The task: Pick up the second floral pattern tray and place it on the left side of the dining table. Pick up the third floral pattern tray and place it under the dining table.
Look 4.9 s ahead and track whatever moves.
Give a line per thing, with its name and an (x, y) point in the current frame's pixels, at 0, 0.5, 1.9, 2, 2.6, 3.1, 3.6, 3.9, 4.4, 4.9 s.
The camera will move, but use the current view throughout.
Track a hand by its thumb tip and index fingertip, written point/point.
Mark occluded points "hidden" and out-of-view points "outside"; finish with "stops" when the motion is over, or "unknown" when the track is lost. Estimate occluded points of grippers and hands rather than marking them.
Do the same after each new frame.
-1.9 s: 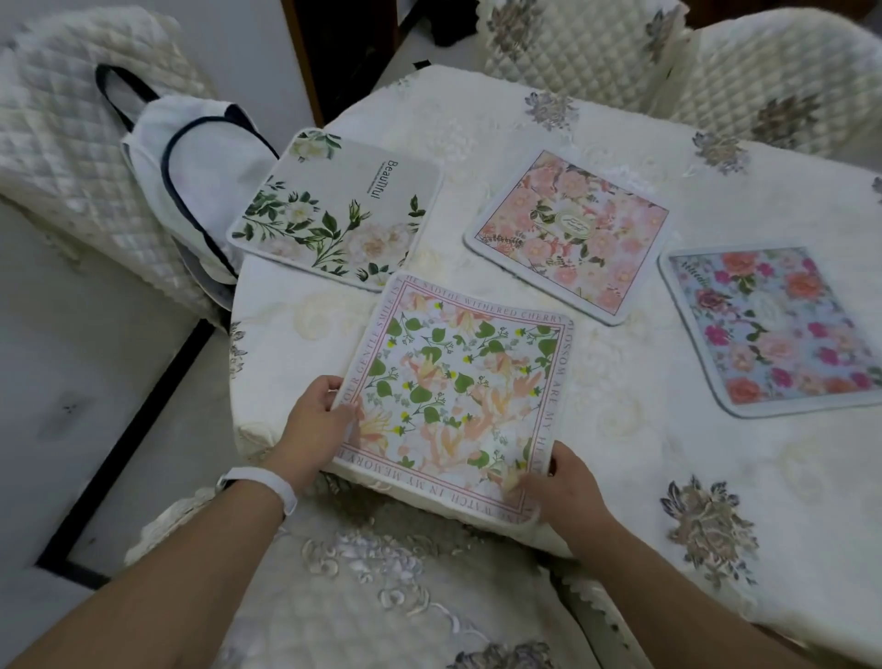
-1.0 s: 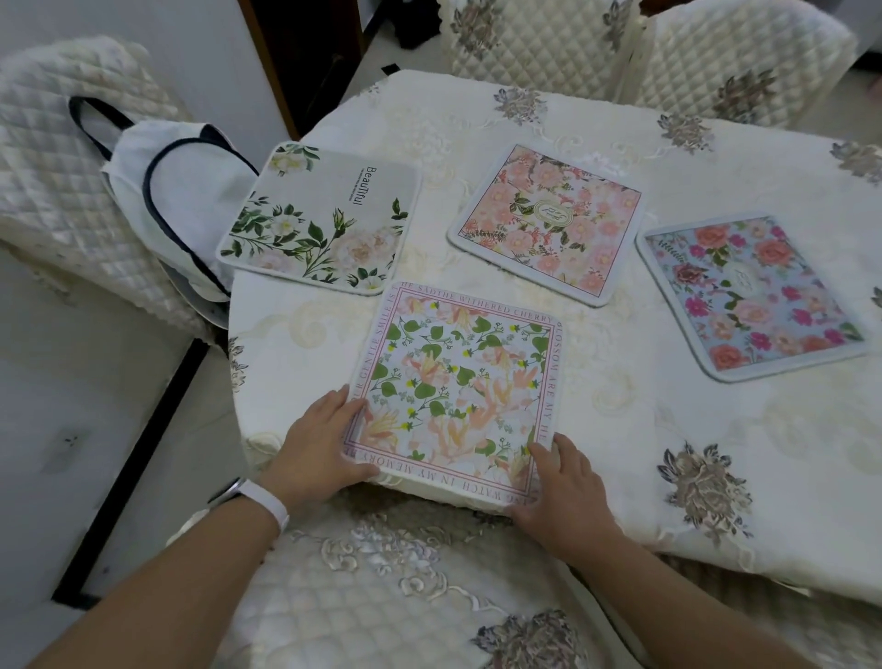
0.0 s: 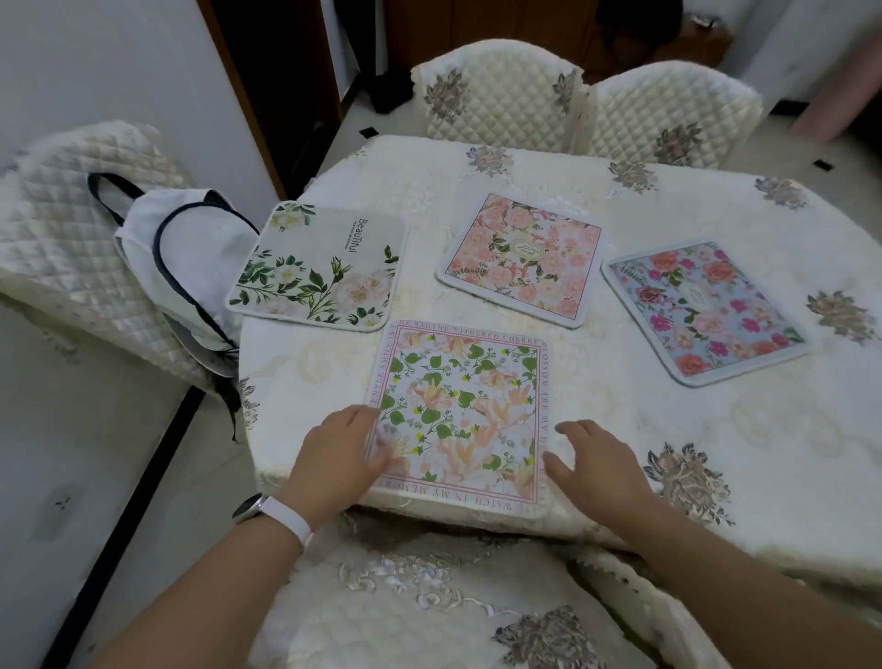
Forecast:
left hand: (391, 442)/(379, 409) (526, 424)/(511, 372) outside outside outside outside outside outside outside outside
right hand: (543, 450)/(557, 421) (659, 396)/(652, 361) outside outside outside outside outside outside outside outside

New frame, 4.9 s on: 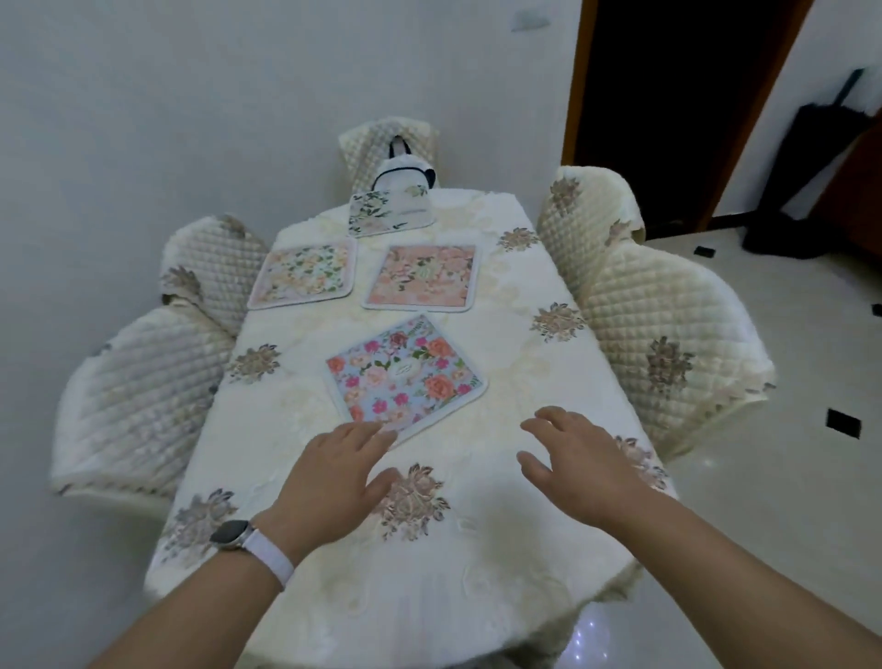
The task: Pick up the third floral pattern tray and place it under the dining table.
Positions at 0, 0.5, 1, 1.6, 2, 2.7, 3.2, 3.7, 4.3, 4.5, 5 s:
blue tray with bright roses: (404, 375) (404, 375) (401, 380) (405, 387) (406, 384) (493, 370) (540, 369) (545, 375) stops
left hand: (392, 470)/(387, 441) (351, 435)/(348, 423) (352, 420)/(338, 415) (357, 408)/(355, 415) (358, 415)/(350, 409) (441, 395)/(435, 383) (492, 391)/(486, 376) (503, 402)/(491, 384) (512, 433)/(485, 398) stops
right hand: (520, 449)/(521, 419) (483, 397)/(487, 376) (457, 372)/(467, 361) (461, 368)/(471, 365) (476, 369)/(471, 365) (576, 376)/(574, 370) (623, 380)/(621, 370) (614, 393)/(627, 374) (610, 417)/(626, 382) stops

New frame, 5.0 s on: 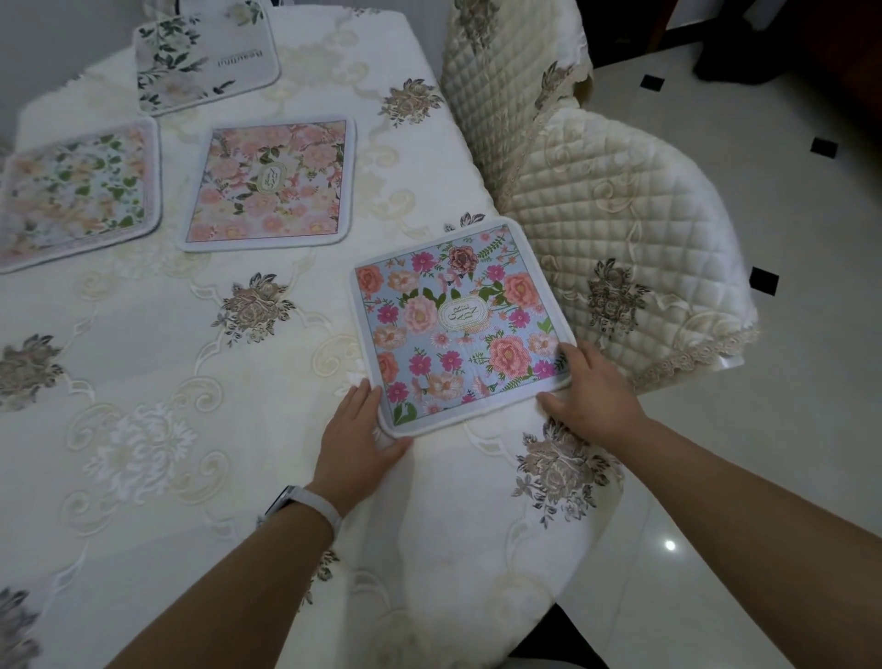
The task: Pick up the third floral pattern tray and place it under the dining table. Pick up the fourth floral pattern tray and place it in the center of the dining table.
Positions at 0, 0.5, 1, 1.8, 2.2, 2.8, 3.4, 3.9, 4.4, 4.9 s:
blue tray with bright roses: (460, 321) (464, 302) stops
left hand: (410, 431)/(374, 381) (395, 422)/(376, 366) (561, 423)/(532, 359) outside outside outside outside outside outside (419, 33)/(387, 75)
right hand: (538, 395)/(562, 343) (548, 387)/(567, 345) (761, 390)/(752, 325) outside outside outside outside outside outside outside/(377, 5)

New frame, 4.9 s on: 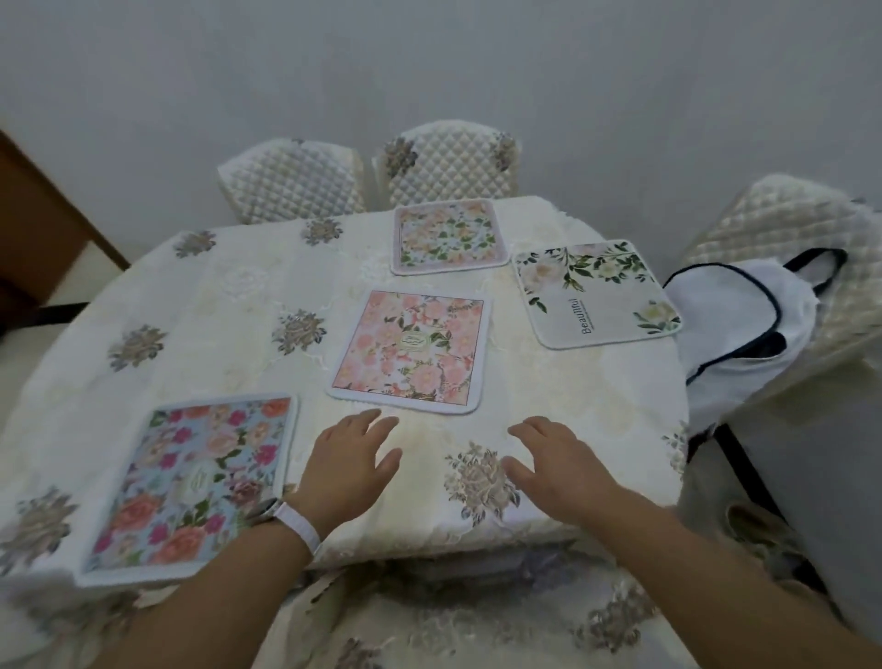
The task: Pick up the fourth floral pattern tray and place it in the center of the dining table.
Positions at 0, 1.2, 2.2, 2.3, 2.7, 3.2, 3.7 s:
peach-pink floral tray: (412, 346) (406, 347) (475, 415) (484, 418) (487, 439) stops
left hand: (397, 450)/(394, 421) (411, 413)/(407, 414) (419, 479)/(420, 450) (421, 480)/(422, 453) (411, 493)/(405, 473) (426, 540)/(395, 479) (424, 551)/(403, 484)
right hand: (505, 453)/(509, 423) (449, 400)/(450, 398) (571, 436)/(570, 432) (580, 450)/(581, 448) (582, 500)/(586, 498) (566, 525)/(574, 463) (571, 529)/(577, 473)

